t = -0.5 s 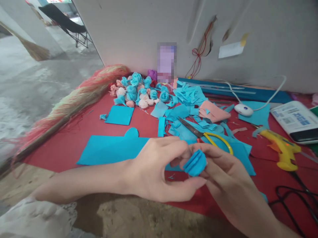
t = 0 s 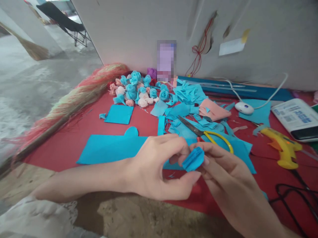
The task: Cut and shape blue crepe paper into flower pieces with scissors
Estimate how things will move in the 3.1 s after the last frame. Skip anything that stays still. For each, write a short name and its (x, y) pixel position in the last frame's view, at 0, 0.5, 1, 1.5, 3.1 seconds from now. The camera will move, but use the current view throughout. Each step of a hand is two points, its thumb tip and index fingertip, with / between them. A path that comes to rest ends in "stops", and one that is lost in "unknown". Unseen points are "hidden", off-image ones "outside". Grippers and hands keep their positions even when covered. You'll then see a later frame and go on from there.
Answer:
small blue crepe paper petal: (194, 159) (193, 161) (192, 164) (198, 163) (206, 173)
left hand: (196, 176)/(178, 169) (195, 173)/(180, 164) (205, 175)/(185, 167) (200, 172)/(198, 166) (193, 177)/(205, 180)
right hand: (197, 156)/(194, 153) (197, 159)/(194, 155) (197, 164)/(196, 161) (200, 163)/(203, 169) (206, 177)/(217, 182)

